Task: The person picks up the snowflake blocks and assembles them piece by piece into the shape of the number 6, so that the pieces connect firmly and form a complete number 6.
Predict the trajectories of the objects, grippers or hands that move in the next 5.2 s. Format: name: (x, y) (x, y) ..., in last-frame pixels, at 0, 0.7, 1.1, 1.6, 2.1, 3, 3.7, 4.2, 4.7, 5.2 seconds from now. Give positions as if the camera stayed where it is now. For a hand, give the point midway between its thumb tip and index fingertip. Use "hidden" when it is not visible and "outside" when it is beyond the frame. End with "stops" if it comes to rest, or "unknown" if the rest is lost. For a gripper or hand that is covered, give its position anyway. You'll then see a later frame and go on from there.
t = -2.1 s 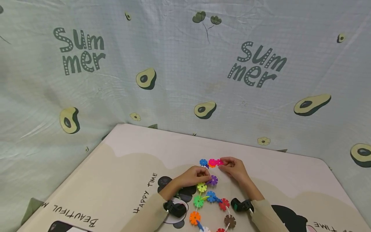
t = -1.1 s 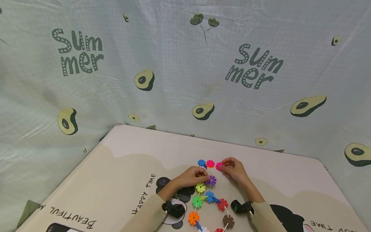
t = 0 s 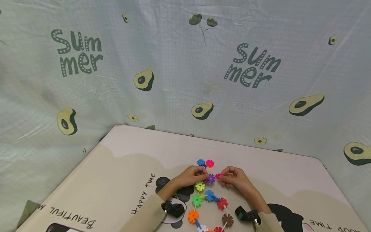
pink snowflake block: (219, 176) (218, 180) (218, 180) (217, 181) (217, 180) (216, 178) (210, 176) stops
left hand: (205, 178) (205, 178) (205, 179) (205, 180) (205, 180) (205, 179) (198, 176) stops
right hand: (217, 177) (217, 181) (216, 181) (215, 183) (215, 182) (214, 180) (215, 175) (213, 168) (210, 168) (206, 167)

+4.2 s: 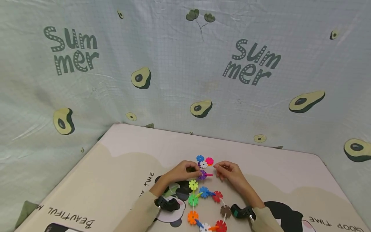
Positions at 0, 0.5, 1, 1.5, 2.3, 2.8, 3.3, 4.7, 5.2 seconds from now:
white snowflake block: (203, 164) (203, 164) (203, 164) (203, 165) (205, 168) (209, 173) (211, 175) stops
right hand: (213, 167) (209, 167) (205, 165) (202, 165) (206, 167) (207, 171) (209, 173) stops

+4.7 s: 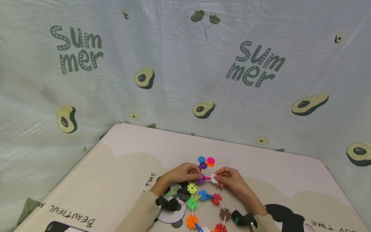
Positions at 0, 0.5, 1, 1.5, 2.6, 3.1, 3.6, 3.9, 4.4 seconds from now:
multicolored snowflake block assembly: (203, 195) (202, 195) (201, 196) (198, 198) (190, 197) stops
pink snowflake block: (208, 179) (207, 179) (206, 178) (200, 178) (193, 180) stops
white snowflake block: (214, 179) (213, 178) (211, 178) (206, 178) (199, 180) (198, 180) (198, 180) (198, 179) (199, 177)
brown snowflake block: hidden hidden hidden hidden (198, 170) (198, 170) (199, 171) (201, 171) (205, 173)
right hand: (212, 176) (210, 176) (210, 174) (205, 175) (198, 171) (195, 171) (196, 171) (198, 172) (202, 174)

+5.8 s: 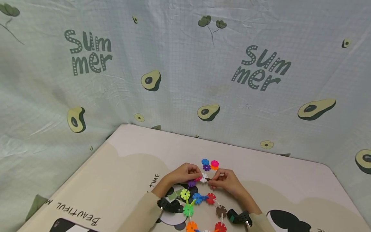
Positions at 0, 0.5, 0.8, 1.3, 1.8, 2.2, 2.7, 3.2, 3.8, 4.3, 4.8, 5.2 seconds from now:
pink snowflake block: (214, 164) (214, 164) (214, 164) (214, 164) (214, 164) (214, 163) (215, 163) (216, 167) (216, 176) stops
right hand: (209, 182) (207, 180) (208, 178) (211, 173) (214, 166) (213, 163) (214, 163) (216, 166) (215, 173) (214, 175) stops

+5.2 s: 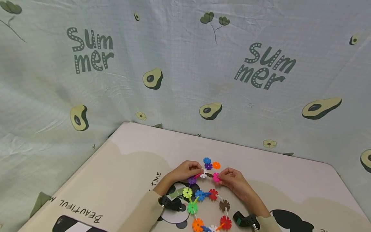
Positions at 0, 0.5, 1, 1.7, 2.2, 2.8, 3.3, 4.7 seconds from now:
pink snowflake block: (198, 175) (198, 177) (195, 179) (191, 181) stops
white snowflake block: (203, 173) (204, 175) (201, 175) (197, 179) stops
brown snowflake block: (210, 175) (209, 175) (207, 175) (202, 176) hidden hidden hidden hidden
pink snowflake block: (217, 177) (216, 177) (214, 176) (208, 175) stops
orange snowflake block: (216, 165) (216, 165) (216, 165) (216, 165) (216, 165) (215, 165) (215, 165) (216, 175)
right hand: (217, 175) (215, 175) (214, 173) (208, 173) (207, 175) (214, 168) (214, 164) (215, 175)

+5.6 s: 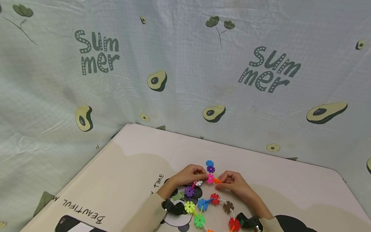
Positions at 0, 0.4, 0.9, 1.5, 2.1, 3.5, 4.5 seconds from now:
dark purple snowflake block: (210, 169) (210, 169) (210, 169) (210, 169) (210, 169) (211, 168) (218, 173)
right hand: (216, 184) (216, 184) (215, 180) (216, 181) (214, 182) (210, 169) (214, 173)

